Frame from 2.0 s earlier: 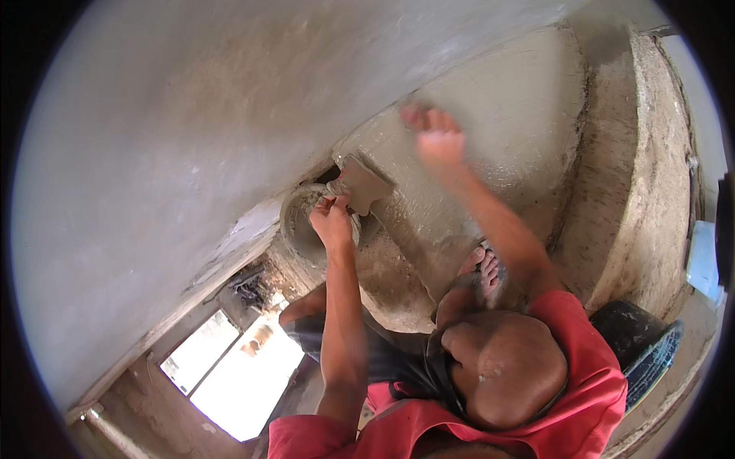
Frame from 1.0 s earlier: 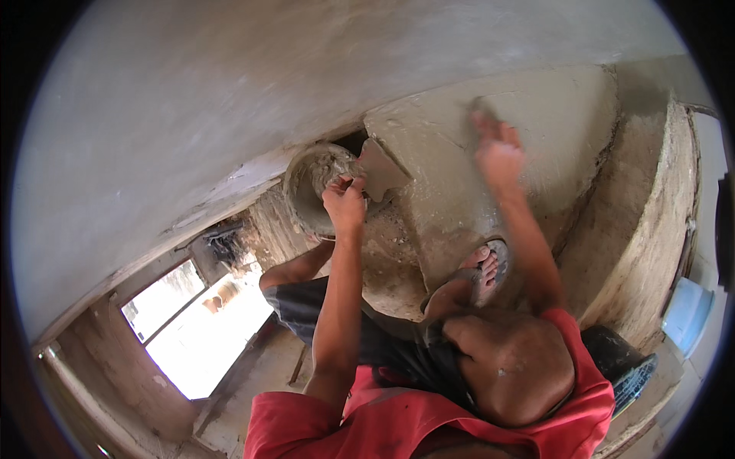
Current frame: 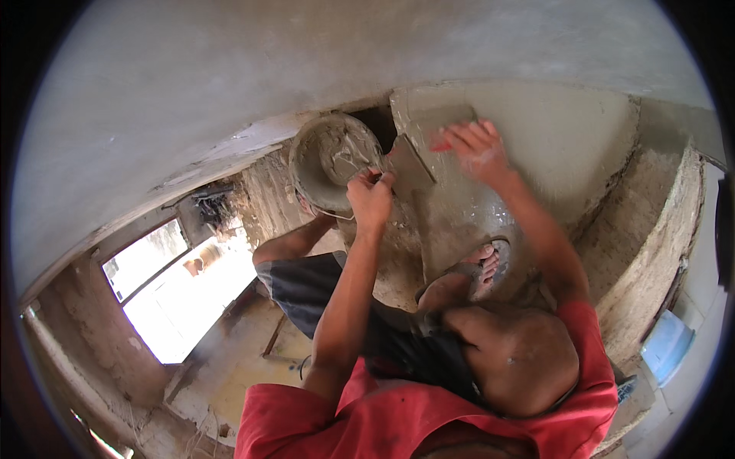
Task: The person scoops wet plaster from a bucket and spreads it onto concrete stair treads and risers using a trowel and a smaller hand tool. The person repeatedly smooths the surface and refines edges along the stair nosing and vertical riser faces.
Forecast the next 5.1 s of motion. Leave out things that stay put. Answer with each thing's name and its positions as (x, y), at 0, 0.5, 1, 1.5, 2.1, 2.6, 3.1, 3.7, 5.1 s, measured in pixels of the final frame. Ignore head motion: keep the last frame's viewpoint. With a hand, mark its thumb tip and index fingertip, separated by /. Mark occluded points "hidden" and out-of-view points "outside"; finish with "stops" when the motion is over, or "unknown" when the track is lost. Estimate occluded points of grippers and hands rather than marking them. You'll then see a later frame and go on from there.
cement-coated reddish plastic scraper: (407, 168) (407, 169) (407, 167) (406, 170) (398, 175) (401, 184) (379, 187) (420, 170) (476, 221)
cement-coated plastic scraper with red corner: (443, 126) (448, 85) (443, 112) (433, 116) (440, 158) (452, 138) (428, 120) (445, 158) (494, 234)
left hand: (390, 172)/(385, 177) (390, 173)/(385, 178) (389, 175)/(387, 179) (389, 175)/(385, 180) (382, 180)/(381, 183) (383, 189)/(379, 191) (361, 191)/(362, 194) (407, 175)/(404, 176) (459, 227)/(458, 220)
right hand: (460, 135)/(442, 123) (463, 100)/(452, 89) (462, 128)/(445, 115) (446, 134)/(431, 120) (453, 181)/(436, 169) (468, 162)/(450, 148) (443, 134)/(428, 125) (460, 191)/(465, 174) (489, 253)/(489, 248)

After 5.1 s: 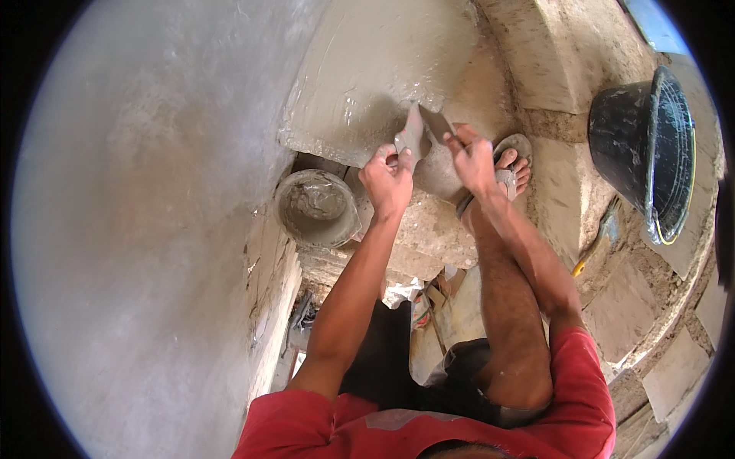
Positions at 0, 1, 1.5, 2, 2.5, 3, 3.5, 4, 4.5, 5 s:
cement-coated reddish plastic scraper: (410, 134) (363, 162) (346, 171) (335, 172) (316, 171) (315, 175) (319, 157) (341, 136) (353, 100) (363, 141)
cement-coated plastic scraper with red corner: (436, 123) (412, 97) (381, 141) (435, 137) (381, 115) (364, 99) (341, 116) (438, 51) (450, 45) (469, 90)
left hand: (406, 152)/(401, 149) (355, 176)/(352, 178) (338, 184)/(337, 187) (324, 184)/(324, 185) (305, 183)/(303, 181) (304, 187)/(303, 188) (307, 173)/(305, 172) (331, 147)/(328, 146) (339, 109)/(337, 109) (350, 144)/(346, 142)
right hand: (450, 138)/(448, 134) (429, 124)/(424, 105) (400, 165)/(391, 146) (427, 155)/(431, 133) (384, 127)/(379, 123) (377, 106)/(377, 102) (352, 115)/(356, 114) (449, 54)/(446, 55) (468, 50)/(466, 53) (472, 94)/(475, 100)

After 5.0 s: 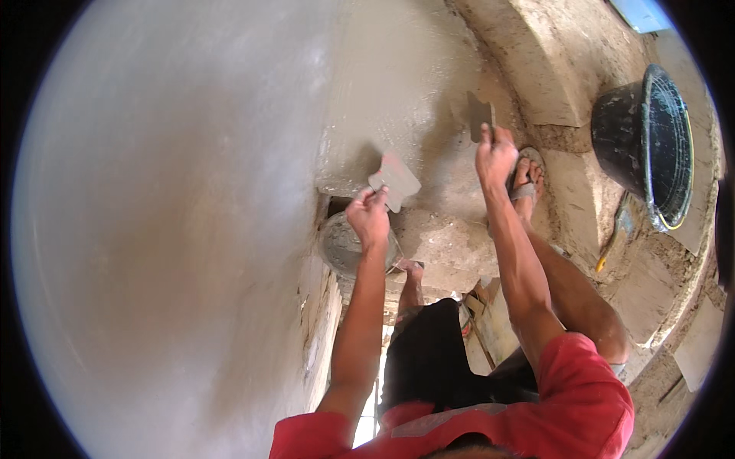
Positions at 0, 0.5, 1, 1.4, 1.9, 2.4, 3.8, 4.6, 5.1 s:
cement-coated reddish plastic scraper: (395, 180) (345, 269) (354, 268) (348, 280) (340, 280) (400, 209) (416, 213) (423, 222) (427, 228)
cement-coated plastic scraper with red corner: (482, 119) (369, 234) (367, 225) (357, 237) (356, 237) (490, 129) (525, 123) (502, 173) (501, 216)
left hand: (384, 185)/(380, 183) (338, 277)/(335, 276) (342, 277)/(341, 275) (336, 292)/(337, 289) (328, 291)/(324, 288) (384, 220)/(380, 218) (403, 222)/(401, 219) (407, 231)/(403, 229) (415, 235)/(413, 233)
right hand: (486, 124)/(489, 127) (372, 244)/(378, 243) (358, 234)/(364, 231) (354, 237)/(357, 236) (369, 236)/(364, 235) (507, 138)/(500, 133) (530, 132)/(532, 123) (510, 197)/(507, 187) (513, 227)/(511, 216)

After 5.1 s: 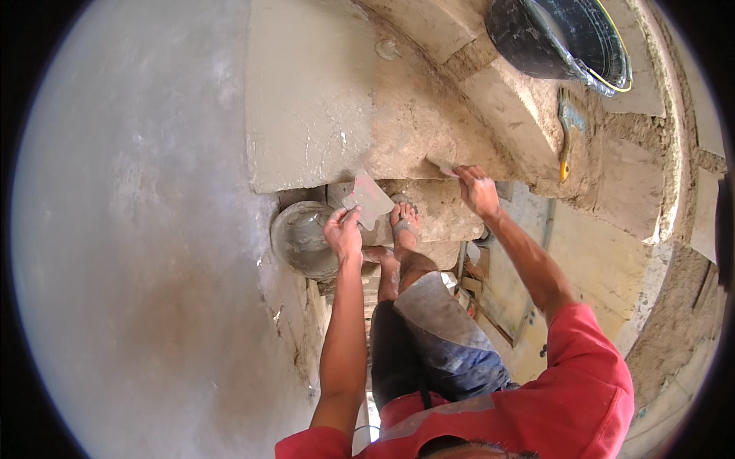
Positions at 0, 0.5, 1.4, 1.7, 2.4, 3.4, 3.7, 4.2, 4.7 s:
cement-coated reddish plastic scraper: (367, 199) (371, 150) (364, 133) (361, 133) (356, 133) (378, 173) (370, 180) (364, 185) (355, 194)
cement-coated plastic scraper with red corner: (443, 166) (389, 61) (388, 37) (377, 30) (349, 27) (410, 85) (375, 129) (401, 101) (358, 166)
left hand: (357, 209)/(355, 208) (366, 158)/(365, 163) (359, 141)/(358, 146) (360, 140)/(357, 144) (355, 142)/(352, 144) (373, 182)/(371, 184) (363, 188)/(361, 191) (358, 191)/(358, 195) (347, 203)/(346, 206)
right hand: (460, 173)/(454, 163) (395, 83)/(381, 73) (392, 64)/(389, 54) (381, 54)/(384, 45) (360, 43)/(357, 34) (420, 103)/(420, 97) (391, 140)/(385, 129) (405, 119)/(403, 107) (380, 174)/(373, 159)

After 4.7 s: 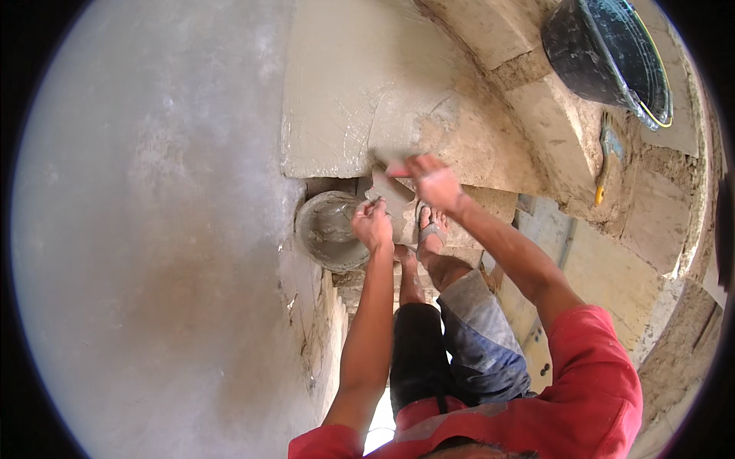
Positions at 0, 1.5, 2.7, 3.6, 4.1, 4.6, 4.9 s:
cement-coated reddish plastic scraper: (390, 189) (374, 205) (383, 210) (372, 214) (357, 198) (364, 195) (390, 191)
cement-coated plastic scraper with red corner: (397, 162) (365, 155) (436, 159) (404, 136) (330, 106) (305, 140) (370, 142)
left hand: (382, 198)/(380, 201) (367, 213)/(366, 214) (376, 220)/(375, 222) (367, 221)/(365, 230) (349, 208)/(350, 210) (359, 206)/(358, 207) (383, 199)/(382, 202)
right hand: (418, 173)/(413, 156) (387, 166)/(378, 152) (461, 161)/(439, 154) (410, 161)/(410, 149) (355, 122)/(341, 110) (332, 137)/(310, 140) (390, 138)/(369, 144)

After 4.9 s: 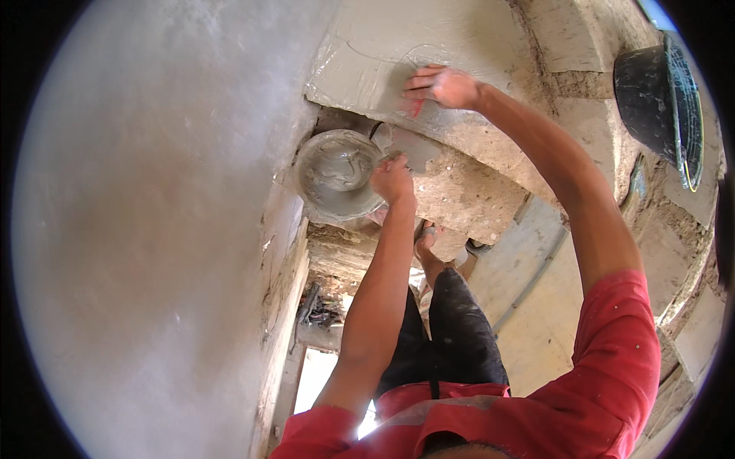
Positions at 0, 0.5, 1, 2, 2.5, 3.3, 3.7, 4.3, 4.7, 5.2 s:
cement-coated reddish plastic scraper: (411, 149) (439, 159) (454, 168) (371, 145) (350, 135) (354, 131) (368, 131) (424, 151) (459, 161) (407, 136)
cement-coated plastic scraper with red corner: (408, 92) (474, 131) (537, 153) (347, 49) (334, 84) (333, 69) (389, 98) (485, 139) (533, 183) (367, 62)
left hand: (401, 155)/(399, 158) (430, 162)/(428, 168) (447, 173)/(443, 176) (361, 158)/(359, 158) (340, 142)/(339, 145) (345, 136)/(343, 136) (364, 137)/(365, 142) (429, 157)/(422, 162) (459, 174)/(453, 177) (406, 152)/(400, 155)
right hand: (430, 95)/(406, 94) (495, 146)/(478, 132) (547, 174)/(545, 156) (367, 70)/(359, 58) (368, 90)/(341, 87) (355, 75)/(336, 76) (414, 104)/(394, 101) (503, 150)/(485, 139) (545, 197)/(539, 179) (401, 76)/(380, 65)

